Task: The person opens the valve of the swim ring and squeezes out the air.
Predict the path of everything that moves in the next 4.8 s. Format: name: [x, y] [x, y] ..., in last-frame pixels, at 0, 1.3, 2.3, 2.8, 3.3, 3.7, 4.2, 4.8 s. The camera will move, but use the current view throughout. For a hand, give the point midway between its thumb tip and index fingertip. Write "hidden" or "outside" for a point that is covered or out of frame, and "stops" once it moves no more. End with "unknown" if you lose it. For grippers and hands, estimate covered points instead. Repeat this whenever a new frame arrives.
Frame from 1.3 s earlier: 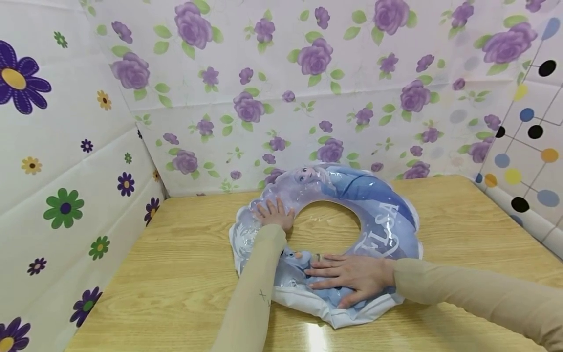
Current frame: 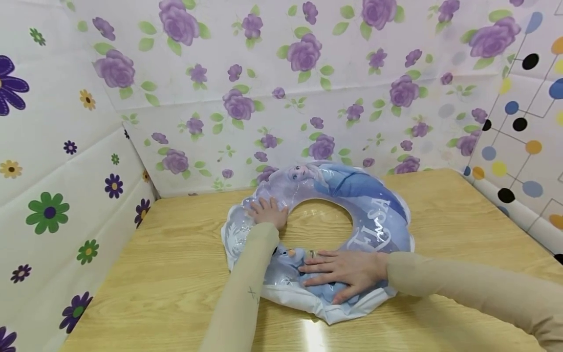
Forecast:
left hand: [277, 200] [373, 273] [362, 279] stops
right hand: [315, 289] [354, 197] [341, 200] [339, 202] [328, 186] [317, 191] [317, 195] unknown

